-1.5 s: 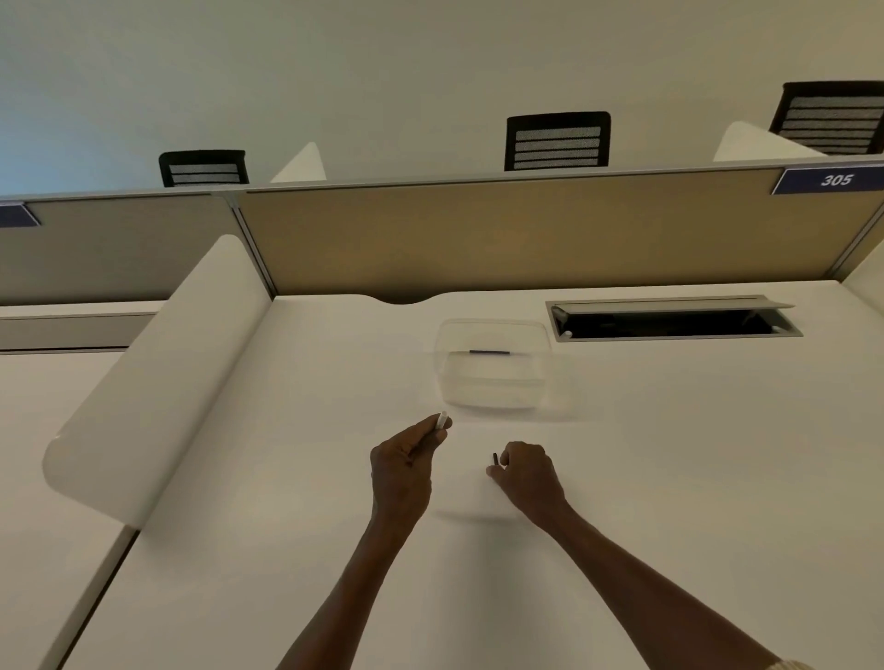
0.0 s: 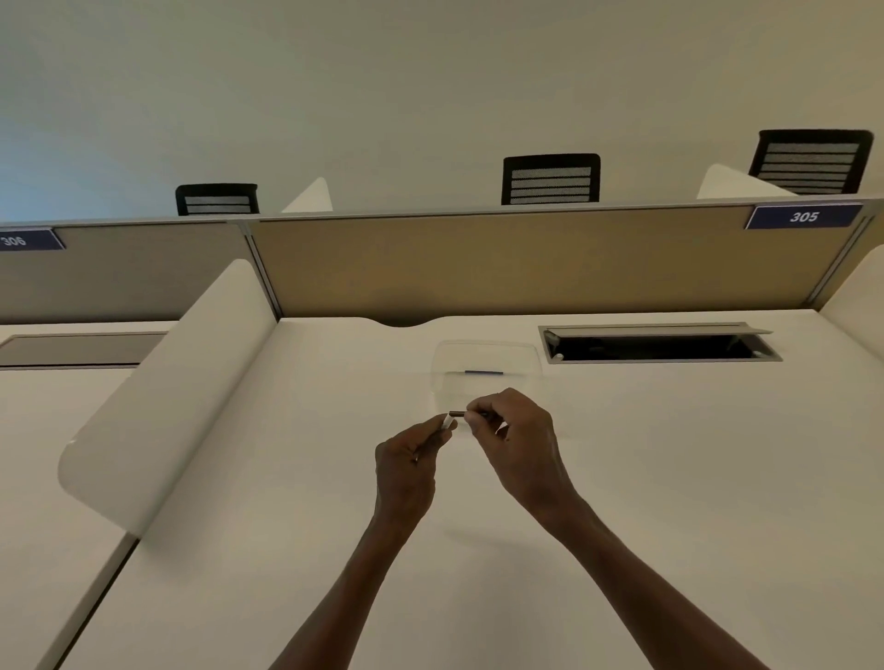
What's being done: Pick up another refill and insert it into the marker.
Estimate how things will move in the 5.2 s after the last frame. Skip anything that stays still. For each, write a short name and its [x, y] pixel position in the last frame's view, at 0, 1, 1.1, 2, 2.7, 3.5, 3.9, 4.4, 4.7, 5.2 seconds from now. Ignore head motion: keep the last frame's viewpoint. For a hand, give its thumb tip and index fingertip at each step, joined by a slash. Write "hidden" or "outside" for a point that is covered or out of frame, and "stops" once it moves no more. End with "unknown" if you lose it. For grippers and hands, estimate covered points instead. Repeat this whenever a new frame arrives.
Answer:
white marker with black end: [441, 428] [432, 446] [433, 447] [409, 448] [428, 413] [402, 423] stops
small black screw cap: [457, 413] [473, 424] [472, 422] hidden hidden hidden hidden hidden [455, 431] hidden
left hand: [445, 431]/[448, 412] [443, 439]/[458, 418] [444, 438]/[458, 418] [440, 443]/[453, 419] [413, 422]/[408, 427] [425, 420]/[437, 418] stops
right hand: [470, 414]/[470, 413] [462, 428]/[462, 412] [467, 421]/[465, 401] [460, 431]/[457, 433] [472, 415]/[468, 416] [459, 432]/[471, 438] [455, 413]/[458, 456] [451, 420]/[463, 445] [458, 412]/[460, 450] [463, 428]/[466, 451]

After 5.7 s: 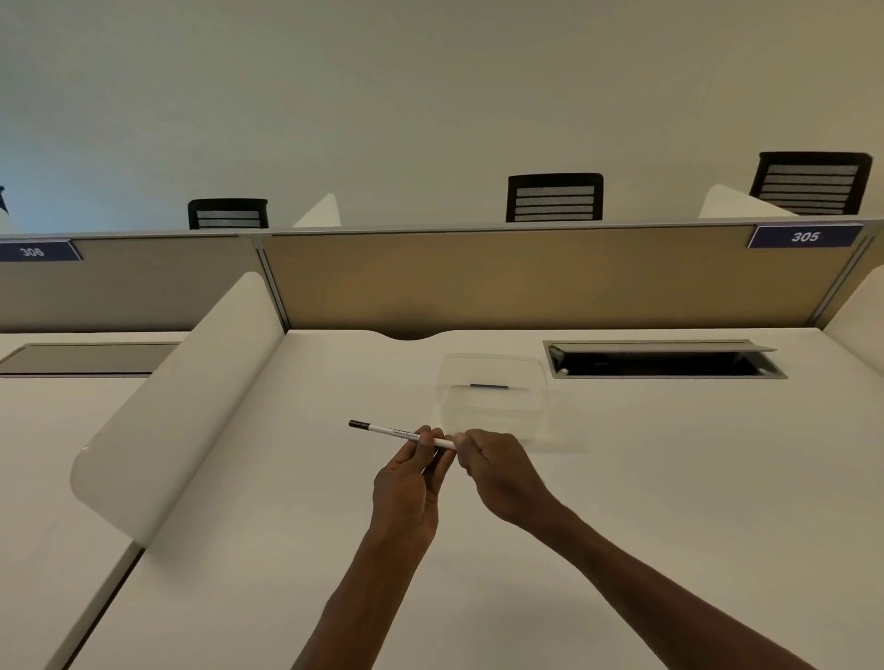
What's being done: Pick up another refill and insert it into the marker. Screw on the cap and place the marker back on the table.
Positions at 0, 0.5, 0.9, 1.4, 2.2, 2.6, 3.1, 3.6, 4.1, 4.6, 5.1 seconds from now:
white marker with black end: [406, 435] [403, 435] [402, 436] [410, 438] [399, 426] [399, 429] [401, 429] [416, 436] [459, 433] [492, 398] [503, 416]
left hand: [429, 437]/[437, 429] [425, 437]/[434, 430] [426, 443]/[435, 434] [429, 438]/[440, 434] [424, 430]/[432, 420] [417, 432]/[429, 423] [424, 436]/[434, 428] [433, 435]/[448, 429] [448, 431]/[467, 438] [426, 467]/[428, 460] [438, 510]/[400, 477]
right hand: [461, 430]/[467, 466] [455, 453]/[476, 469] [462, 447]/[467, 464] [460, 451]/[477, 469] [450, 426]/[466, 454] [447, 425]/[458, 456] [461, 452]/[463, 455] [455, 421]/[462, 459] [457, 415]/[459, 408] [490, 391]/[478, 383] [510, 381]/[527, 436]

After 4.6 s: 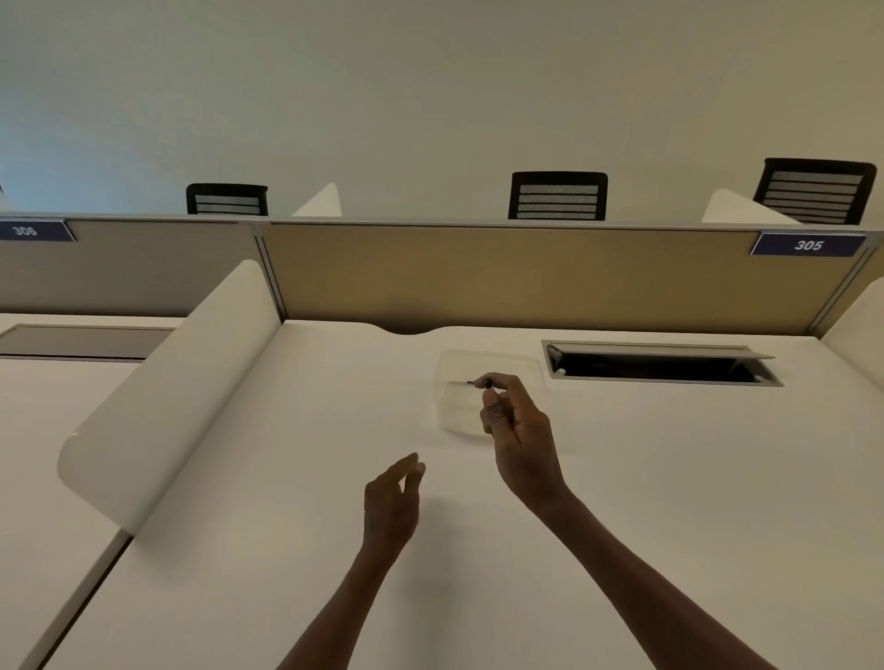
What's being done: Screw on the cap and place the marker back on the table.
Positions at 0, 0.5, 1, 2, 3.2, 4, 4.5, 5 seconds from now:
white marker with black end: [490, 398] [501, 417] [512, 436] [512, 441] [512, 452] [509, 434] [489, 429] [472, 478]
left hand: [420, 465]/[422, 457] [431, 508]/[394, 473] [431, 508]/[396, 473] [429, 508]/[396, 473] [431, 507]/[396, 474] [447, 471]/[450, 480] [440, 455]/[449, 453] [433, 441]/[438, 427]
right hand: [489, 391]/[477, 383] [510, 382]/[525, 438] [510, 382]/[520, 418] [503, 382]/[512, 430] [508, 395]/[518, 427] [547, 376]/[534, 414] [534, 389]/[506, 412] [498, 523]/[506, 517]

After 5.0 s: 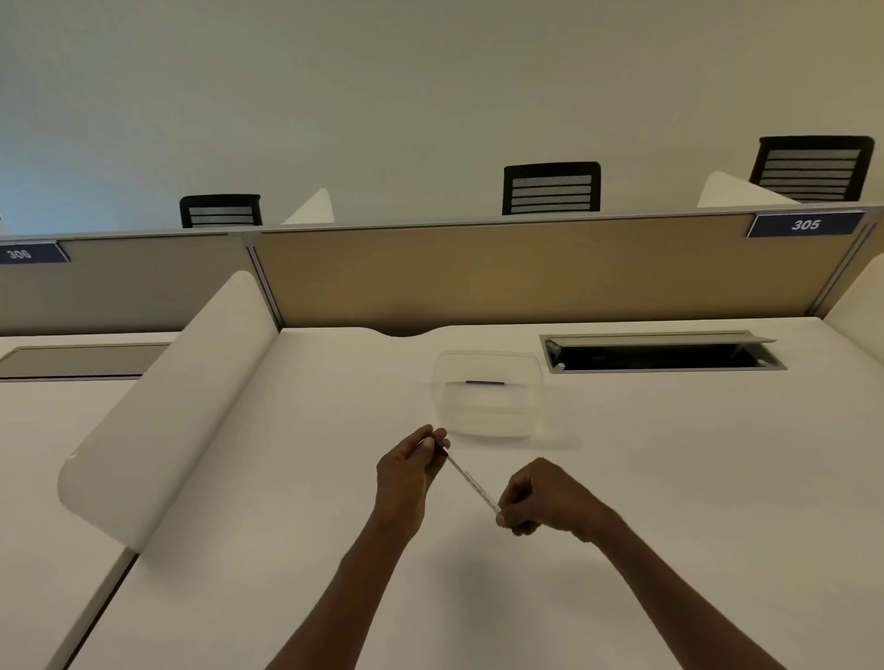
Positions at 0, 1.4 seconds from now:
white marker with black end: [471, 481] [483, 497]
left hand: [431, 445]/[436, 431] [458, 529]/[469, 491]
right hand: [499, 525]/[507, 519] [475, 535]/[496, 543]

